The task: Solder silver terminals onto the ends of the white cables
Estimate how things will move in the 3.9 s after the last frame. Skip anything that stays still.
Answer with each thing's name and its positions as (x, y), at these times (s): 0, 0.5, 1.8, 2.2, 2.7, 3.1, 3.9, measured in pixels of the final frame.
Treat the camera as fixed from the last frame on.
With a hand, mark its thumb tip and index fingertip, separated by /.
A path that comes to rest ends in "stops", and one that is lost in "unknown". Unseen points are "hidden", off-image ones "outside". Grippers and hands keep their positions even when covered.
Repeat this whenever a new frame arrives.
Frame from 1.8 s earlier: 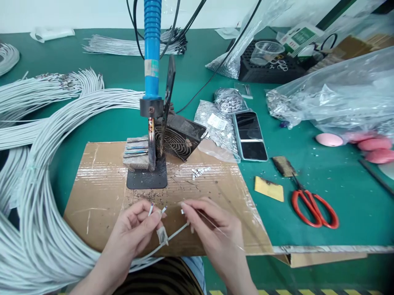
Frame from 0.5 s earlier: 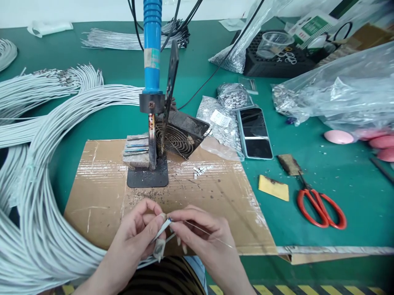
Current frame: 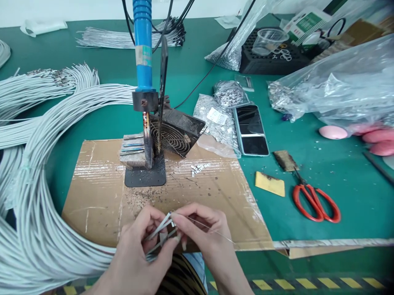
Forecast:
white cable: (159, 228) (154, 218) (150, 223) (147, 226) (148, 220) (148, 225) (142, 226)
thin solder wire: (211, 229) (237, 222) (204, 226) (209, 231) (194, 250) (206, 232) (212, 222)
small silver terminal: (173, 222) (205, 210) (166, 217) (167, 215) (165, 211) (167, 214) (173, 214)
left hand: (178, 226)/(172, 233) (167, 215)/(166, 231) (165, 213)/(155, 229) (165, 214)/(159, 232) (161, 206)/(159, 223) (161, 211)/(159, 220) (164, 210)/(157, 221)
right hand: (170, 214)/(173, 221) (204, 200)/(202, 203) (162, 217)/(163, 224) (161, 221)/(166, 224) (165, 216)/(159, 215) (166, 210)/(164, 220) (171, 203)/(168, 207)

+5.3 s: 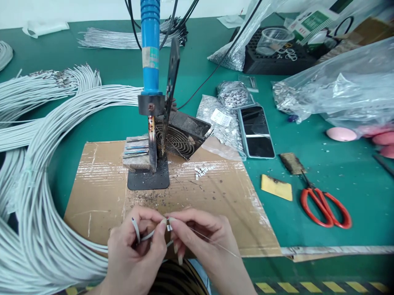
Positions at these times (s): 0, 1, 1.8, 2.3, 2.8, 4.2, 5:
white cable: (148, 236) (137, 232) (145, 228) (140, 228) (136, 230) (125, 247) (126, 247)
thin solder wire: (212, 241) (224, 228) (210, 234) (211, 226) (206, 237) hidden (222, 278)
small silver terminal: (169, 225) (185, 207) (167, 220) (174, 216) (166, 217) (179, 186) (179, 186)
red-handled scissors: (320, 202) (320, 202) (320, 202) (320, 202) (320, 202) hidden (172, 271)
left hand: (161, 218)/(159, 227) (168, 213)/(157, 222) (164, 215)/(159, 224) (163, 214)/(156, 222) (168, 215)/(156, 223) (157, 227)/(157, 236) (163, 227)/(156, 237)
right hand: (169, 220)/(162, 221) (187, 200)/(184, 202) (166, 215)/(162, 214) (175, 207)/(172, 211) (167, 214)/(162, 212) unknown

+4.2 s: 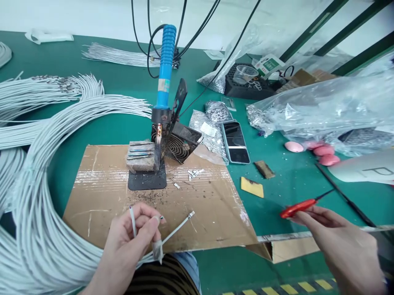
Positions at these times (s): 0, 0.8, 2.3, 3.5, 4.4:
white cable: (137, 231) (135, 234) (138, 229) (139, 231) (128, 215)
thin solder wire: hidden (214, 257) hidden (206, 237) (211, 219)
red-handled scissors: hidden (181, 241) (298, 198) stops
left hand: (165, 211)/(161, 224) (168, 214)/(160, 227) (168, 211)/(155, 220) (173, 210)/(156, 225) (159, 196)/(148, 205)

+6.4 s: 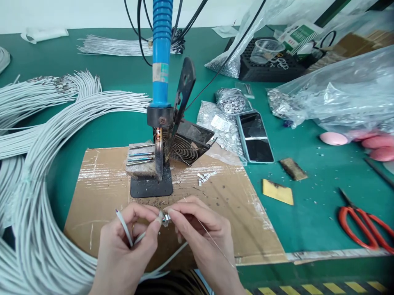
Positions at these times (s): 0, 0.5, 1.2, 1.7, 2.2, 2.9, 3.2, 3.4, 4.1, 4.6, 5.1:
white cable: (139, 238) (141, 235) (136, 218) (138, 207) (139, 202) stops
thin solder wire: (214, 243) (212, 245) (199, 231) (195, 223) (195, 217) (197, 215) stops
small silver terminal: (167, 218) (165, 218) (160, 199) (159, 188) (160, 185) stops
left hand: (166, 221)/(159, 228) (164, 220)/(157, 228) (156, 202)/(152, 211) (156, 191)/(153, 201) (156, 188)/(155, 195) (156, 190)/(156, 195) (155, 184)/(156, 192) stops
right hand: (170, 211)/(164, 211) (168, 211)/(162, 215) (189, 203)/(188, 226) (172, 199)/(174, 212) (172, 193)/(175, 205) (172, 190)/(176, 202) stops

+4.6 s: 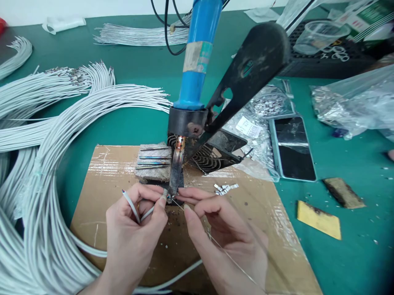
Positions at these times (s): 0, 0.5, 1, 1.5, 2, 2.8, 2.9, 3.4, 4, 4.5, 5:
thin solder wire: (219, 245) (219, 245) (219, 245) (220, 247) (220, 248) (219, 254) (219, 254) (218, 254) (217, 254) (217, 257) (257, 227)
small silver terminal: (172, 197) (172, 198) (173, 198) (173, 198) (174, 199) (174, 199) (174, 199) (174, 199) (175, 198) (174, 199) (177, 204)
left hand: (167, 198)/(166, 205) (167, 199)/(167, 207) (165, 200)/(165, 207) (168, 199)/(167, 207) (167, 198)/(168, 207) (165, 200)/(165, 208) (166, 201)/(167, 208) (168, 201)/(167, 209) (167, 202)/(167, 207) (168, 204)/(167, 209) (166, 207)/(165, 216)
right hand: (188, 205)/(191, 223) (185, 205)/(191, 221) (186, 205)/(189, 220) (185, 204)/(189, 220) (184, 206)/(186, 220) (182, 208)/(183, 219) (182, 207)/(184, 220) (183, 209)/(183, 220) (183, 207)/(181, 216) (182, 207)/(179, 217) (260, 210)/(233, 213)

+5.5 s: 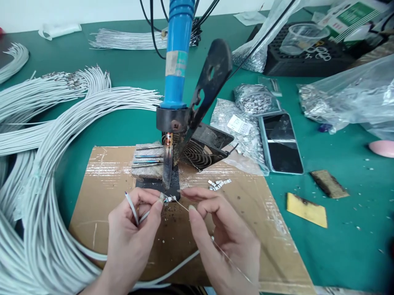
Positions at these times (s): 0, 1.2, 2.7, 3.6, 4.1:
white cable: (144, 216) (143, 212) (143, 211) (159, 253) (155, 284)
small silver terminal: (172, 198) (168, 193) (168, 194) (191, 246) (177, 283)
left hand: (161, 198)/(161, 207) (162, 192)/(161, 201) (160, 194)/(160, 201) (183, 242)/(176, 252) (169, 289)/(180, 289)
right hand: (191, 209)/(194, 224) (188, 208)/(190, 226) (183, 210)/(187, 224) outside unknown

